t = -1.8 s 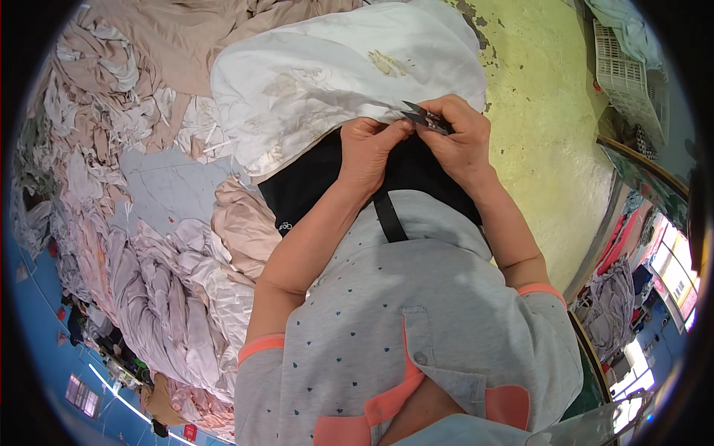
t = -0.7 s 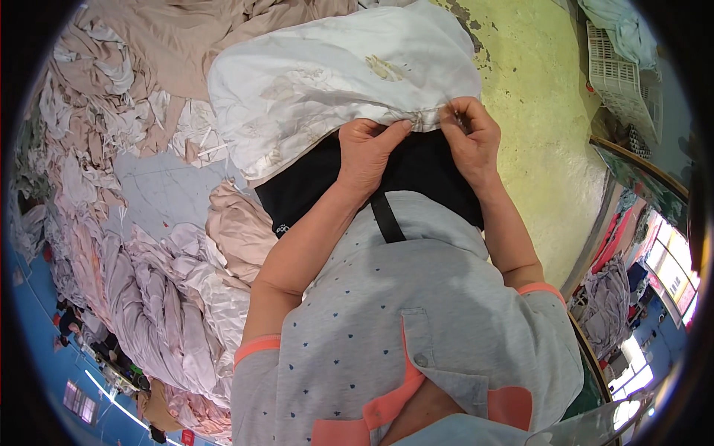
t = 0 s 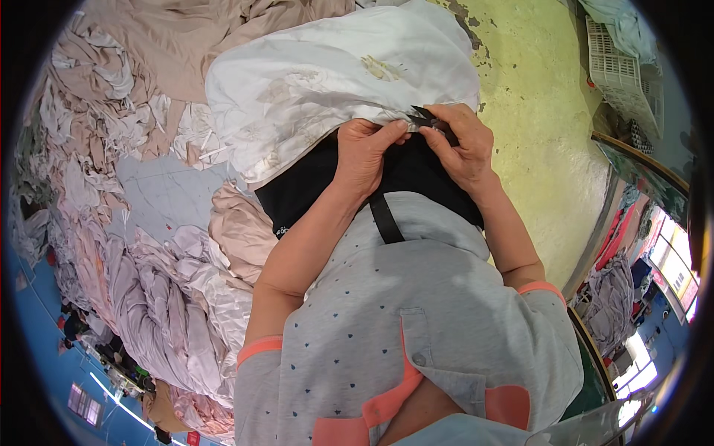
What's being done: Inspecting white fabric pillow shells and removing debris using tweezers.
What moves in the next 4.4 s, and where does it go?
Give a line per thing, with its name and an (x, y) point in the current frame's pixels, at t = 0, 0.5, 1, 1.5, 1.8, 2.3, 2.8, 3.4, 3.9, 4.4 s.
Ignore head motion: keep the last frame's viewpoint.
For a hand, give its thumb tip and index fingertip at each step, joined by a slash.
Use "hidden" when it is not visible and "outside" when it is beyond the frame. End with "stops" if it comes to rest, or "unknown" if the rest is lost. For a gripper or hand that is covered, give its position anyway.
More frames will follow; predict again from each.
small black thread snips: (434, 123) (431, 123) (443, 120) (426, 120) (436, 104) (435, 115) (426, 115) (446, 108) (429, 106) (431, 109)
right hand: (426, 129)/(431, 108) (424, 128)/(427, 109) (432, 124)/(434, 108) (411, 119)/(414, 112) (417, 106)/(422, 107) (423, 120)/(427, 103) (419, 118)/(421, 102) (428, 110)/(428, 96) (413, 111)/(413, 105) (418, 112)/(415, 99)

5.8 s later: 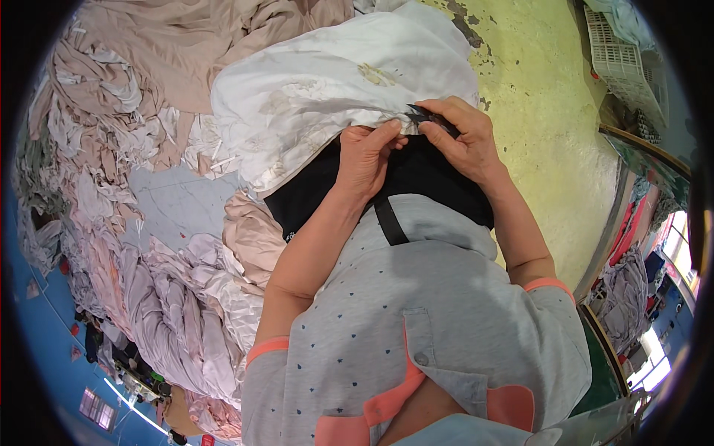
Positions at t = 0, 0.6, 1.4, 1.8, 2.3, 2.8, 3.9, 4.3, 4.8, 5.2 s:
white and beige pillow shell: (339, 81) (340, 81) (339, 83) (340, 78) (340, 78) (340, 79) (327, 88) (299, 108) (314, 74) outside
small black thread snips: (433, 119) (432, 119) (437, 119) (439, 120) (432, 115) (439, 112) (460, 139) (482, 98) (537, 53) (541, 55)
right hand: (426, 127)/(423, 107) (427, 127)/(423, 109) (428, 123)/(425, 109) (421, 126)/(428, 100) (419, 121)/(423, 103) (426, 113)/(424, 105) (431, 153)/(428, 121) (460, 92)/(459, 78) (513, 40)/(510, 29) unknown

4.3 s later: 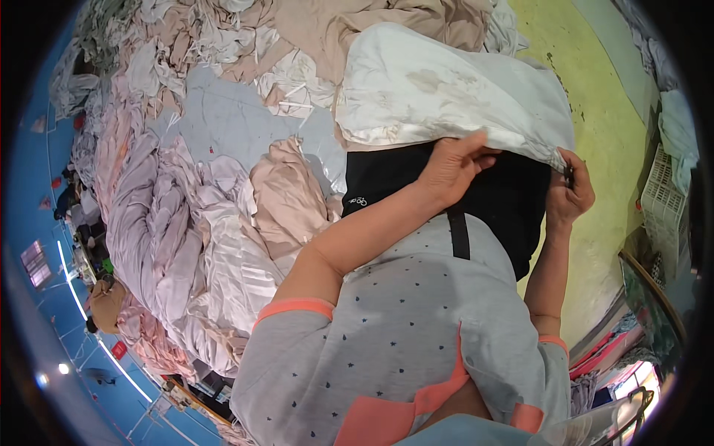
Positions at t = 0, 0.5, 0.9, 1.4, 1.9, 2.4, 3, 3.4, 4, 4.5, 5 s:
white and beige pillow shell: (444, 95) (461, 77) outside (464, 104) (474, 104) (478, 105) (474, 103) (467, 101) (471, 103) (470, 104) (466, 112)
small black thread snips: (568, 174) (619, 163) (616, 166) (613, 169) (589, 191) (538, 179) (549, 142) (558, 145) (572, 160) (567, 200) (519, 181)
left hand: (482, 135)/(486, 129) (320, 78)/(336, 62) (100, 96)/(92, 67) (340, 156)/(330, 147) (421, 173)/(422, 151) (450, 173)/(450, 161) (449, 139)/(434, 141) (447, 137)/(433, 140) (443, 136)/(432, 140) (442, 135)/(435, 137) (401, 177)/(403, 155)
right hand: (554, 161)/(561, 150) (608, 145)/(610, 136) unknown

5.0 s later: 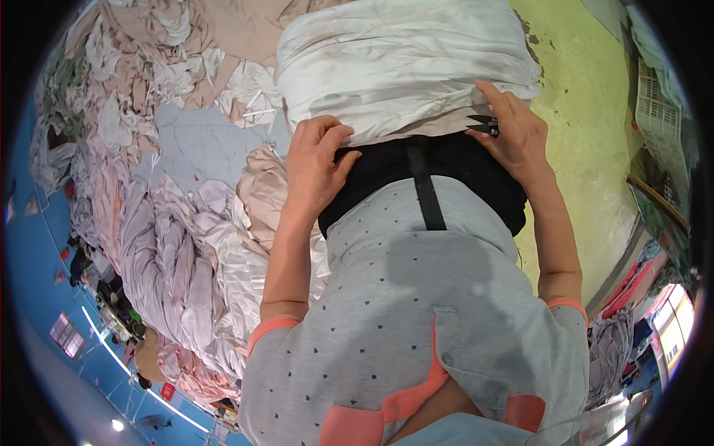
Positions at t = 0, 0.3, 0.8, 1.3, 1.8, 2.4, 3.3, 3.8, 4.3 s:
white and beige pillow shell: (402, 69) (399, 73) (393, 73) (394, 52) (345, 15) (403, 68) (430, 65) (435, 65) (424, 47)
small black thread snips: (485, 125) (492, 119) (497, 110) (608, 54) (656, 82) (577, 108) (574, 115) (572, 116) (612, 82)
left hand: (356, 156)/(349, 134) (333, 166)/(325, 161) (325, 165)/(324, 163) (313, 120)/(315, 110) (161, 151)/(143, 149) (281, 161)/(277, 145) (322, 135)/(325, 117) (327, 146)/(329, 138) (317, 115)/(316, 112)
right hand: (482, 130)/(479, 84) (494, 119)/(491, 101) (502, 111)/(491, 94) (589, 33)/(594, 27) unknown

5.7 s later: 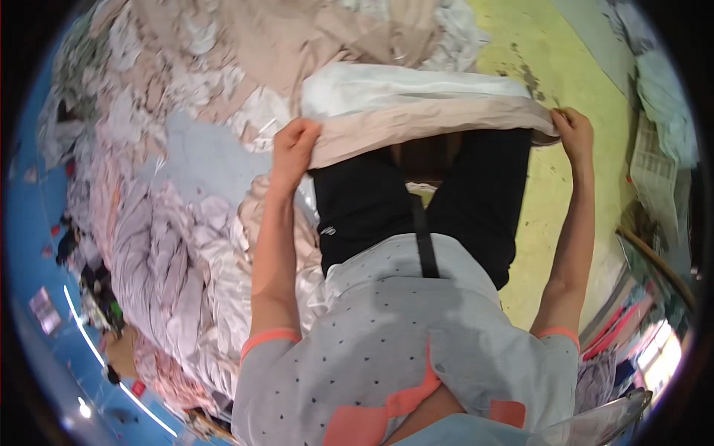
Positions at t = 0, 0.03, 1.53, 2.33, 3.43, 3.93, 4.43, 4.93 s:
white and beige pillow shell: (422, 100) (420, 102) (413, 134) (410, 125) (438, 132) (439, 132) (437, 112) (419, 111)
small black thread snips: (561, 115) (562, 113) (677, 180) (593, 165) (601, 171) (603, 171) (604, 147) (597, 127)
left hand: (316, 128)/(314, 137) (317, 128)/(317, 137) (255, 179)/(243, 177) (294, 198)/(292, 198) (278, 193)/(281, 174) (279, 188)/(281, 170) (272, 160)/(278, 161) (280, 141)/(287, 145)
right hand: (553, 111)/(555, 113) (551, 109)/(553, 109) (661, 151)/(664, 152) (575, 153)/(576, 153) (583, 162)/(589, 163) (586, 162)/(591, 162) (589, 153)/(590, 145) (584, 135)/(582, 124)

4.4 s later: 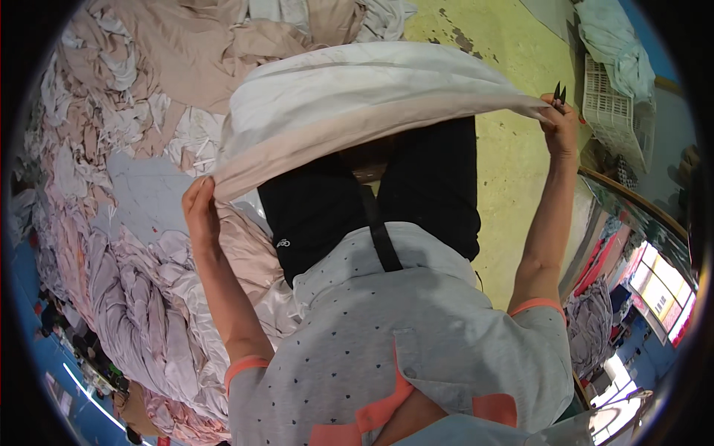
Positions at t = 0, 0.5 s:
white and beige pillow shell: (374, 95) (354, 96)
small black thread snips: (559, 100) (548, 81)
left hand: (213, 182)/(218, 181) (217, 160)/(225, 161)
right hand: (543, 108)/(542, 100) (534, 91)/(531, 80)

